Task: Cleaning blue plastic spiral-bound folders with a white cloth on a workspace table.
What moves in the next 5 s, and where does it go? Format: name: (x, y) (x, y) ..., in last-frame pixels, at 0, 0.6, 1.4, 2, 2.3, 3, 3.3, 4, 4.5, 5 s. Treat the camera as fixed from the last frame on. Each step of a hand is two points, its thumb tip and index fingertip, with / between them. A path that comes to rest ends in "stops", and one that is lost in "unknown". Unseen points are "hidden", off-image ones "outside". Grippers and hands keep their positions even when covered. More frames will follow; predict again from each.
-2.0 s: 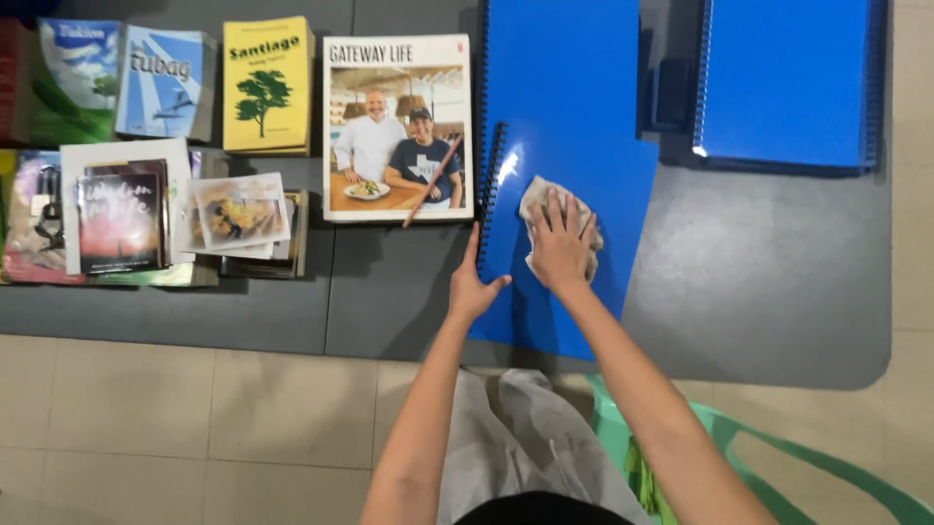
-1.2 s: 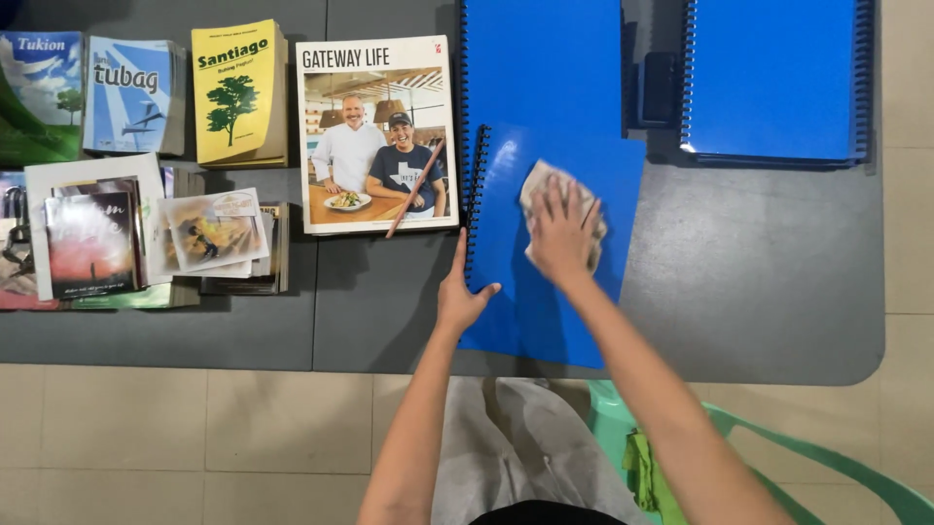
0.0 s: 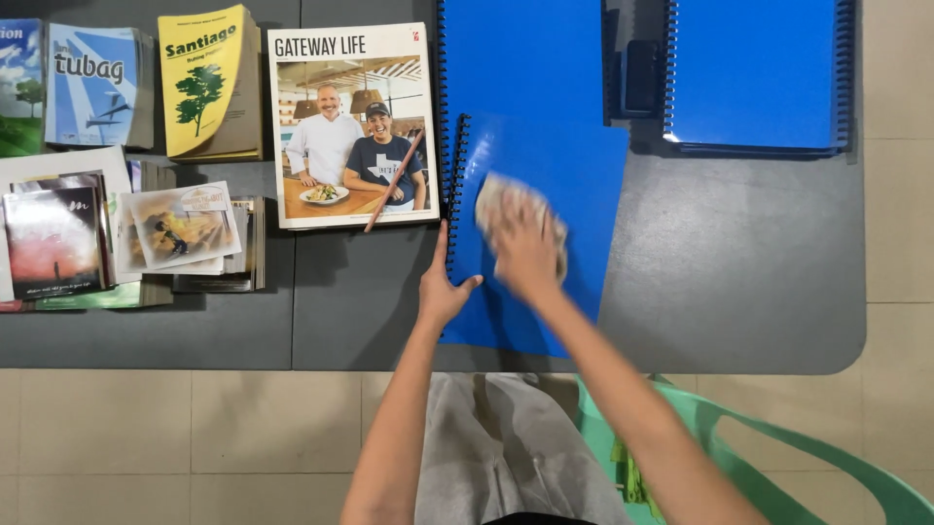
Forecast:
white cloth: (520, 225) (526, 240) (508, 270) (550, 299) (657, 335) (652, 201) (640, 144) (572, 162) (679, 228) (697, 245)
bright blue spiral folder: (531, 236) (535, 261) (510, 322) (395, 493) (431, 396) (514, 142) (543, 61) (532, 76) (442, 54) (442, 54)
bright blue spiral folder: (753, 61) (753, 61) (753, 61) (753, 61) (753, 61) (753, 61) (753, 61) (753, 61) (753, 61) (767, 14)
left hand: (480, 279)/(442, 219) (457, 247)/(448, 222) (439, 257)/(472, 252) (485, 276)/(516, 276) (465, 287)/(473, 265) (455, 200)/(447, 176) (464, 149)/(444, 129) (466, 171)/(430, 149) (582, 169)/(578, 149) (636, 130)/(606, 127)
right hand: (501, 247)/(489, 204) (491, 244)/(501, 208) (467, 271)/(508, 240) (523, 312)/(561, 273) (599, 330)/(642, 283) (618, 210)/(642, 175) (608, 153)/(634, 122) (530, 199)/(556, 142) (648, 241)/(660, 214) (668, 251)/(685, 226)

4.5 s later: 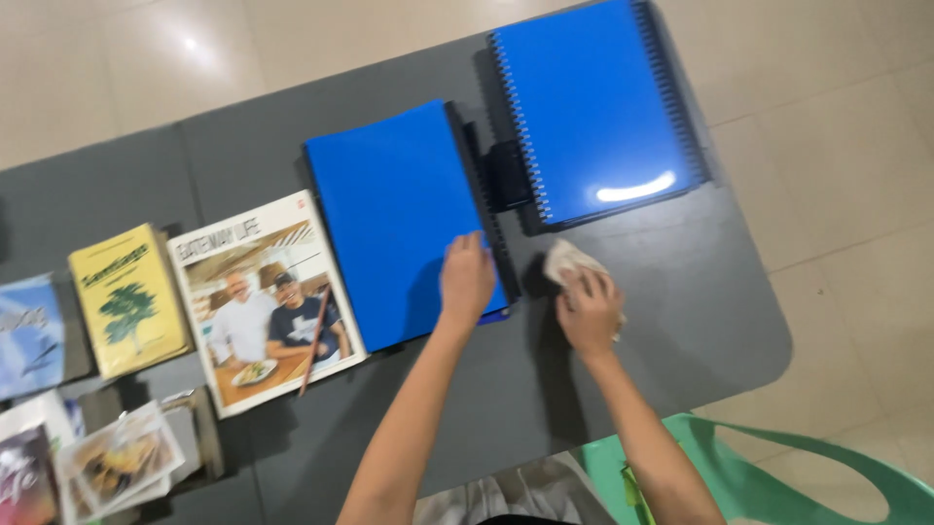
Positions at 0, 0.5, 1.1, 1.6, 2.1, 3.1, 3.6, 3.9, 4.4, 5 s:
white cloth: (581, 280) (608, 286) (617, 287) (627, 313) (543, 375) (465, 302) (401, 309) (407, 309) (397, 290) (417, 357)
bright blue spiral folder: (593, 108) (569, 103) (570, 127) (426, 268) (416, 351) (412, 351) (405, 345) (407, 339) (402, 333) (406, 342)
left hand: (483, 253)/(473, 237) (527, 199)/(502, 203) (528, 207)/(515, 184) (400, 359)/(389, 316) (394, 417)/(386, 376) (390, 402)/(359, 369) (390, 402)/(360, 369) (392, 399)/(361, 366) (389, 395)/(358, 365) (397, 395)/(367, 365)
right hand: (561, 298)/(559, 274) (587, 297)/(591, 273) (596, 299)/(600, 275) (615, 321)/(628, 303) (515, 379)/(536, 339) (446, 323)/(441, 292) (383, 328)/(367, 299) (388, 326)/(372, 297) (378, 304)/(365, 276) (394, 376)/(379, 349)

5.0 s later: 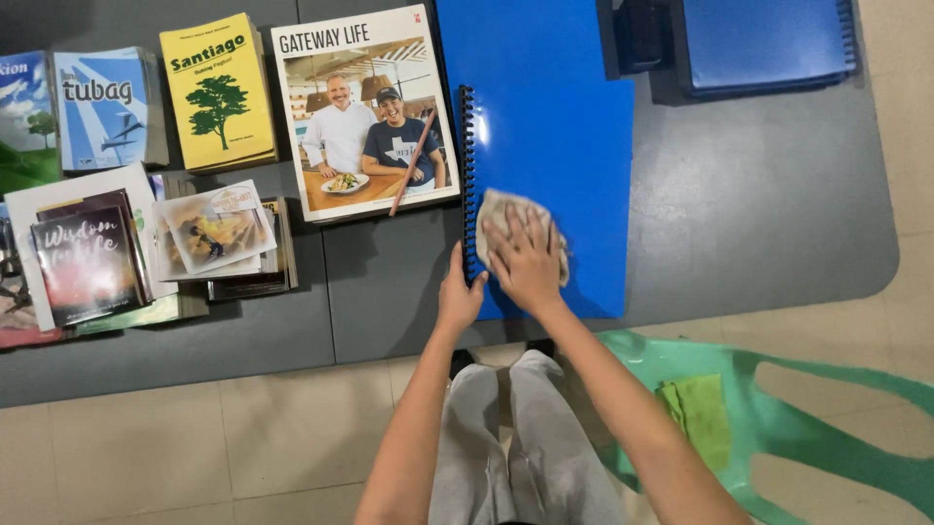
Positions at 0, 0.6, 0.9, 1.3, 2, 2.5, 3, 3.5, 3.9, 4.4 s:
white cloth: (521, 236) (525, 266) (610, 251) (509, 212) (658, 214) (668, 223) (552, 242) (488, 105) (555, 212) (613, 194)
bright blue spiral folder: (546, 201) (549, 205) (547, 207) (552, 207) (580, 187) (563, 196) (524, 168) (530, 172) (525, 155) (583, 182)
left hand: (483, 276)/(457, 243) (486, 276)/(460, 241) (486, 276)/(459, 242) (491, 284)/(468, 245) (491, 221)/(495, 208) (488, 262)/(482, 224) (485, 247)/(461, 212) (488, 258)/(471, 216) (496, 250)/(474, 207) (581, 312)/(576, 219)
right hand: (492, 253)/(485, 222) (507, 276)/(509, 243) (581, 251)/(599, 218) (468, 225)/(500, 188) (611, 237)/(647, 181) (628, 230)/(650, 199) (525, 258)/(526, 227) (476, 120)/(467, 85) (525, 222)/(544, 191) (576, 219)/(607, 158)

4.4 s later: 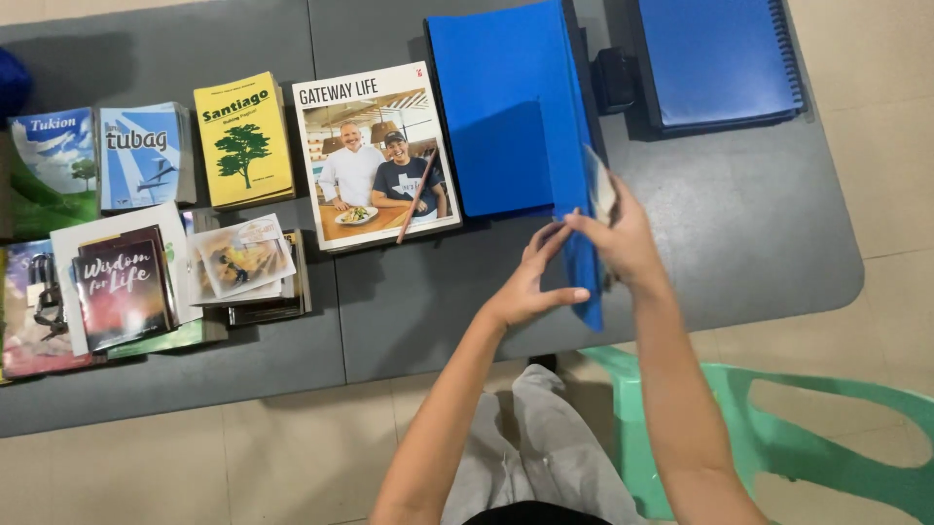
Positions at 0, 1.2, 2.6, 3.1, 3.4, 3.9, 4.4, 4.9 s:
white cloth: (601, 197) (629, 129) (636, 182) (703, 203) (734, 198) (798, 176) (788, 215) (733, 293)
bright blue spiral folder: (575, 190) (538, 117) (531, 111) (510, 93) stops
dark blue spiral folder: (718, 58) (718, 58) (718, 58) (718, 58) (718, 58) (712, 35) (731, 86) (715, 154)
left hand: (582, 299)/(571, 221) (473, 158)/(456, 155) (494, 174)/(485, 143) (612, 172)/(614, 155) (655, 143)/(655, 117) (651, 166)/(675, 134) (665, 200)/(694, 184) (637, 220)/(619, 201)
right hand: (572, 218)/(594, 170) (605, 132)/(622, 105) (623, 206)/(634, 172) (678, 213)/(698, 185) (702, 202)/(726, 171) (804, 172)/(829, 149) (758, 184)/(761, 178) (715, 258)/(705, 246)

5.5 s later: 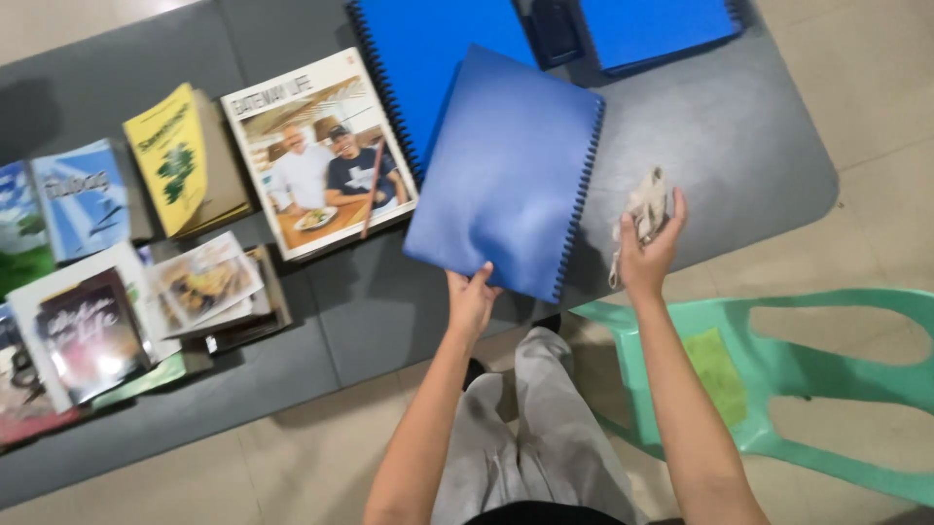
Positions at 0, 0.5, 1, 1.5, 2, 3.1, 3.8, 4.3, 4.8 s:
white cloth: (648, 214) (489, 253) (520, 114) (518, 221) (622, 173) (574, 188) (456, 134) (536, 184) (530, 258)
dark blue spiral folder: (506, 175) (503, 182) (495, 178) (501, 184) (585, 172) (494, 196) (485, 192) (490, 192) (476, 199)
left hand: (489, 265)/(462, 242) (458, 269)/(450, 255) (455, 271)/(449, 262) (459, 272)/(456, 263) (525, 287)/(548, 239) (447, 257)/(433, 246) (444, 262)/(434, 247) (448, 261)/(433, 248) (442, 260)/(420, 239)
right hand: (627, 216)/(676, 189) (472, 266)/(464, 236) (497, 118)/(503, 85) (495, 236)/(492, 205) (584, 167)/(597, 139) (553, 209)/(578, 179) (431, 150)/(424, 118) (509, 200)/(507, 166) (503, 270)/(503, 240)

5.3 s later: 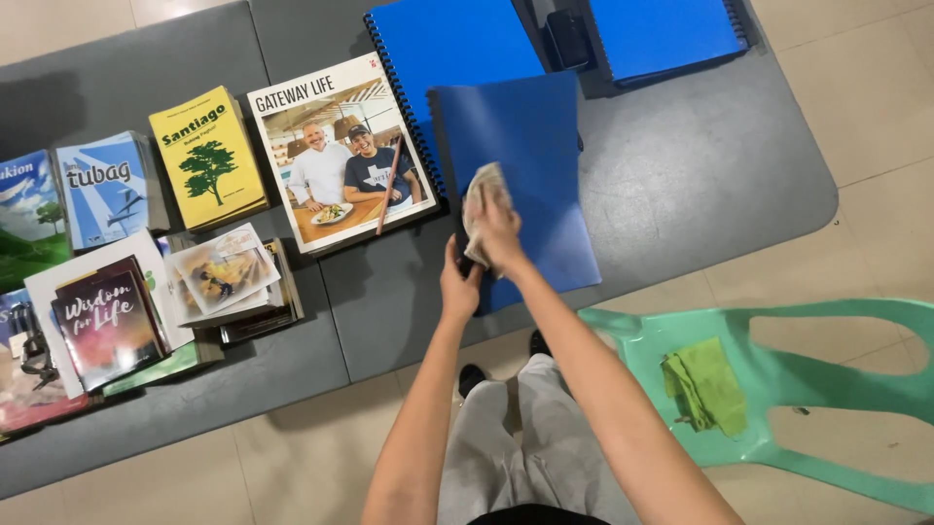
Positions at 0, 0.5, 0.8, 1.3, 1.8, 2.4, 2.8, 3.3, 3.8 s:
white cloth: (489, 209) (495, 202) (509, 178) (594, 90) (574, 113) (565, 134) (572, 143) (575, 147) (627, 163)
dark blue spiral folder: (517, 190) (529, 204) (522, 178) (498, 107) (483, 126) (472, 110) (472, 109) (476, 109) (484, 103)
left hand: (480, 264)/(456, 237) (506, 274)/(484, 240) (516, 268)/(496, 219) (433, 174)/(444, 177) (442, 178)/(420, 157) (436, 152)/(400, 130) (438, 152)/(390, 130) (438, 158)/(407, 131) (534, 138)/(534, 114)
right hand: (464, 214)/(488, 185) (480, 224)/(503, 186) (490, 206)/(517, 162) (560, 122)/(574, 75) (559, 124)/(565, 105) (553, 154)/(563, 126) (557, 149)/(568, 130) (565, 153)/(576, 137) (619, 153)/(626, 152)

